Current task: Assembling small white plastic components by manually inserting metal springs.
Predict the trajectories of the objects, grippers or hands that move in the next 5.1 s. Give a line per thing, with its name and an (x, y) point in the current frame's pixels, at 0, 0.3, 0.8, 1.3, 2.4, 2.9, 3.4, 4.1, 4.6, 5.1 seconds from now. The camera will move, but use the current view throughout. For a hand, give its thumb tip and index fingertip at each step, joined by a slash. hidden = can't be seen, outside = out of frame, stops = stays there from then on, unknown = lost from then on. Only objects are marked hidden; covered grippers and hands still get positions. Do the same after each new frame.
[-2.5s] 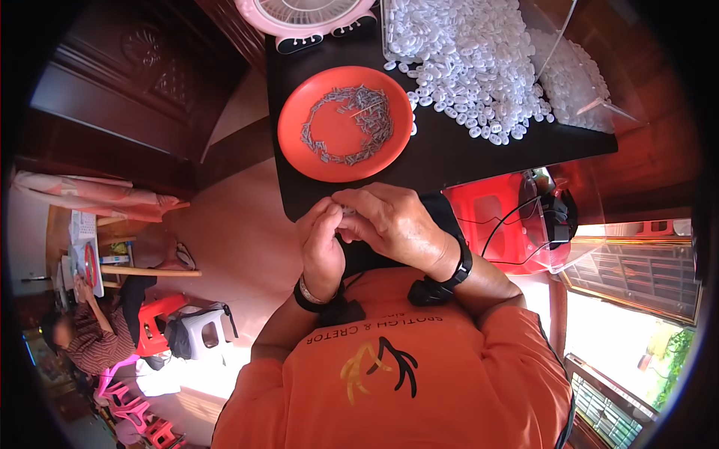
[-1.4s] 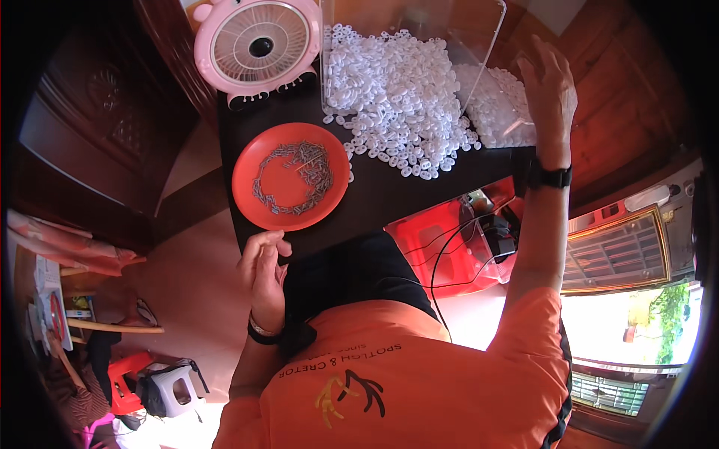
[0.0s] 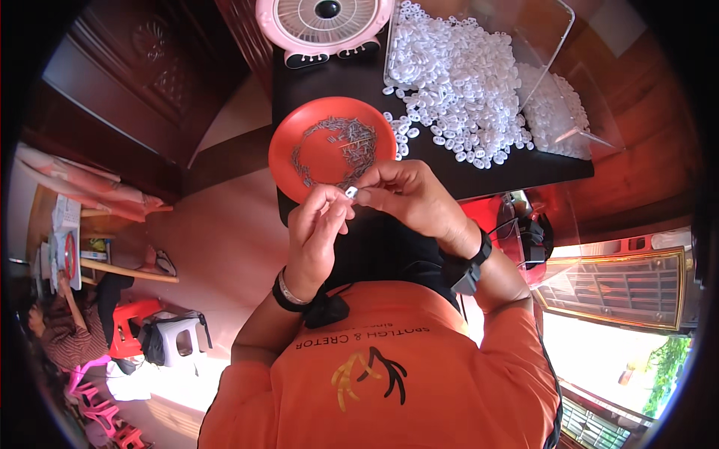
small white plastic piece: (352, 192) (339, 197) (334, 206) (325, 213) (310, 206) (334, 205) (332, 206) (334, 208) (335, 209) (340, 217)
small metal spring: hidden hidden hidden hidden hidden (329, 190) (334, 198) (333, 207) hidden hidden
left hand: (339, 201)/(347, 205) (333, 201)/(343, 203) (327, 207)/(334, 216) (324, 215)/(328, 222) (309, 208)/(313, 213) (332, 205)/(337, 212) (331, 205)/(335, 215) unknown
right hand: (363, 198)/(358, 196) (361, 216)/(356, 198) (346, 209)/(347, 201) (348, 200)/(345, 194) (336, 140)/(333, 133) (334, 175)/(332, 165) (337, 191)/(343, 183) (336, 202)/(342, 196) (344, 206)/(345, 205) (352, 218)/(355, 211)

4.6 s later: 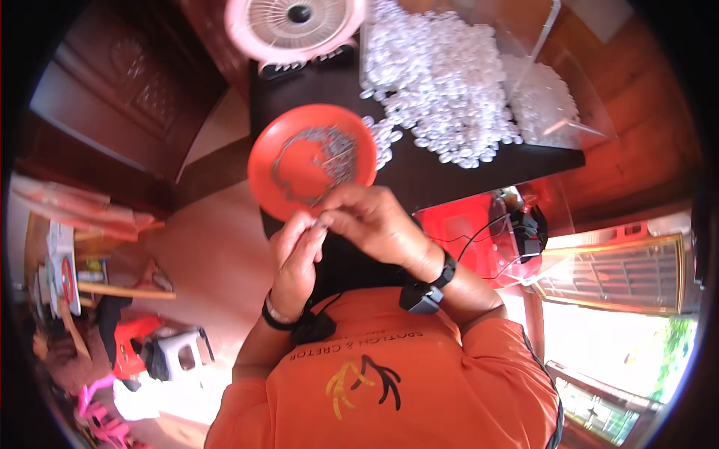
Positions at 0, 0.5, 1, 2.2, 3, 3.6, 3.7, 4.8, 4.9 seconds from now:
small white plastic piece: (318, 222) (324, 230) (312, 229) (299, 222) (305, 226) (304, 223) (304, 224) (312, 228) (313, 229)
small white plastic piece: hidden hidden hidden (309, 201) (307, 209) (304, 216) (303, 216) (319, 227) (320, 229)
left hand: (319, 225)/(318, 241) (330, 232)/(328, 245) (309, 230)/(314, 236) (296, 221)/(302, 229) (305, 227)/(305, 238) (303, 226)/(305, 238) (301, 228)/(306, 235) (295, 221)/(313, 230) (296, 222)/(313, 233)
right hand: (326, 219)/(327, 218) (335, 231)/(339, 222) (424, 143)/(416, 134) (322, 199)/(319, 193) (320, 212)/(314, 203) (318, 219)/(311, 211) (318, 222)/(310, 212) (314, 242)/(311, 214) (314, 242)/(310, 216)

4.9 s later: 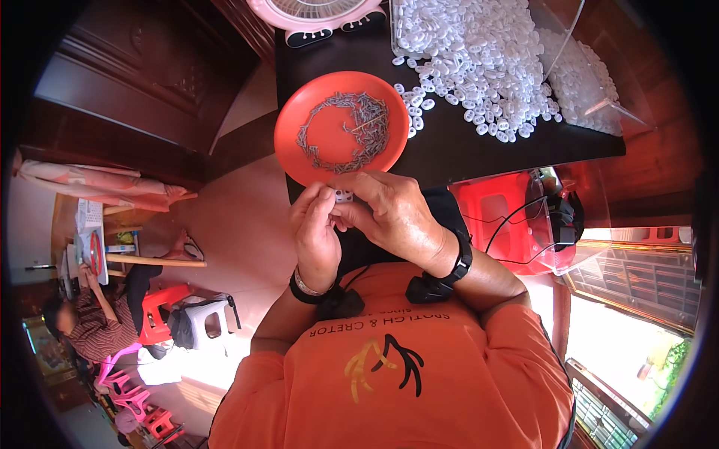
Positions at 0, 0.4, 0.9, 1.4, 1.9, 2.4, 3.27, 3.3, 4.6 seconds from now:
small white plastic piece: hidden hidden hidden hidden (404, 95) (341, 179) (342, 231) (342, 235) (331, 220)
left hand: (322, 189)/(341, 201) (325, 190)/(339, 200) (312, 192)/(336, 200) (325, 198)/(345, 206) (332, 198)/(350, 206) (333, 185)/(356, 185) (324, 234)/(348, 246) (325, 237)/(348, 249) (330, 225)/(338, 228)
right hand: (340, 210)/(337, 183) (341, 210)/(335, 191) (505, 85)/(509, 63) (449, 101)/(443, 93) (417, 100)/(406, 96) (351, 187)/(346, 178) (355, 232)/(343, 222) (356, 236)/(343, 224) (340, 216)/(344, 215)

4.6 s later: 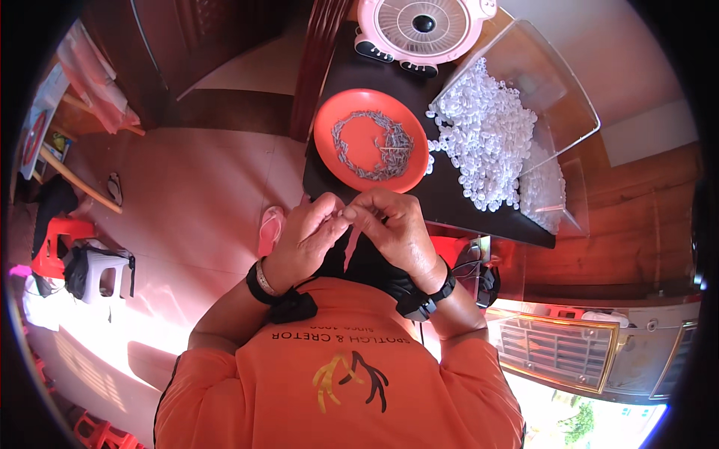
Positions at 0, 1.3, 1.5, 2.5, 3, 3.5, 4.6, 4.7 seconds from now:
small white plastic piece: (342, 212) (345, 194) (347, 184) (367, 177) (357, 156) (379, 157) (386, 159) (386, 159)
left hand: (344, 216)/(340, 222) (343, 194)/(344, 202) (347, 182)/(347, 192) (368, 174)/(363, 185) (359, 156)/(347, 164) (380, 157)/(364, 158) (358, 168)/(351, 171) (351, 167)/(344, 169)
right hand: (354, 212)/(354, 213) (386, 152)/(382, 142) (389, 141)/(383, 144) (379, 165)/(377, 180) (396, 181)/(396, 187) (436, 178)/(436, 175) (444, 148)/(438, 142) (445, 147)/(438, 141)

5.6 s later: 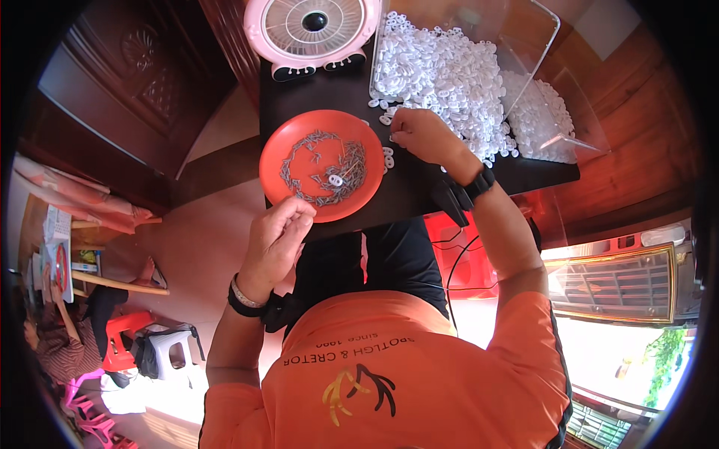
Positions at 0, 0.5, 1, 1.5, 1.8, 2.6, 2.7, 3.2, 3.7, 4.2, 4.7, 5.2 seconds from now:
small white plastic piece: (336, 180) (336, 180) (336, 180) (336, 180) (336, 180) (336, 180) (336, 180) (336, 180) (333, 177) (327, 171) (317, 199) (322, 201)
small white plastic piece: hidden (324, 199) (315, 211) (312, 215) (318, 219) (321, 221) (322, 221) (311, 224) (300, 227) (298, 218) (312, 218) (307, 213)
small metal spring: hidden hidden (325, 205) (322, 208) (320, 213) (324, 216) (325, 216) (314, 218) (304, 221) (303, 211) (316, 211) (310, 205)
left hand: (309, 217)/(310, 220) (328, 203)/(330, 207) (316, 211)/(317, 224) (312, 215)/(317, 227) (320, 219)/(318, 236) (322, 225)/(316, 239) (322, 224)/(316, 238) (321, 233)/(321, 249) (298, 227)/(304, 240) (297, 220)/(304, 229) (305, 220)/(315, 227) (302, 216)/(314, 226)
right hand: (395, 136)/(396, 129) (334, 200)/(334, 195) (339, 207)/(333, 204) (329, 204)/(326, 206) (326, 212)/(327, 215) (329, 215)/(333, 219) (329, 215)/(333, 219) (329, 228)/(330, 227) (338, 180)/(338, 168) (330, 170)/(326, 167) (321, 196)/(310, 191) (330, 200)/(329, 196)

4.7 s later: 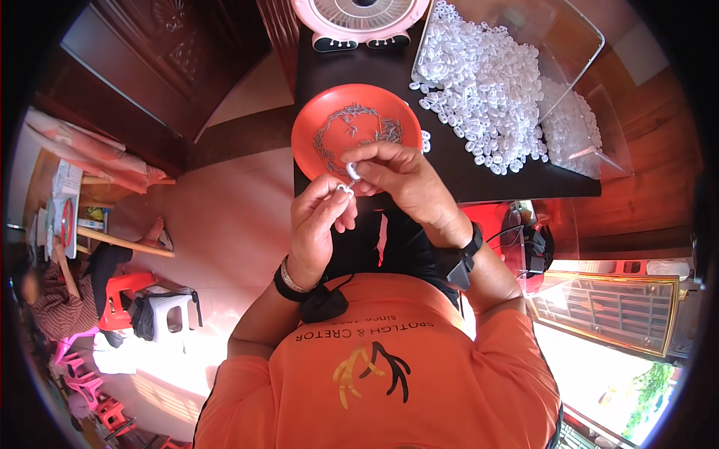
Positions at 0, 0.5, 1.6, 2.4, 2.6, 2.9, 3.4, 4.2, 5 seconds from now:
small white plastic piece: (353, 171) (358, 174) (350, 184) (353, 192) (353, 191) (356, 196) hidden hidden (365, 215)
small white plastic piece: (345, 190) (341, 184) (342, 186) (347, 193) (348, 192) (350, 195) hidden hidden (358, 215)
left hand: (339, 190)/(346, 200) (336, 186)/(346, 198) (342, 191)/(346, 203) (336, 187)/(351, 197) (335, 186)/(350, 195) (338, 188)/(353, 197) (320, 193)/(337, 203) (330, 197)/(342, 206) (348, 202)/(352, 223)
right hand: (358, 169)/(347, 161) (366, 174)/(365, 169) (357, 195)/(354, 180) (353, 203)/(356, 183) (350, 206)/(351, 179) (352, 206)/(349, 181) (341, 214)/(339, 191) (348, 218)/(346, 195) (354, 237)/(364, 204)

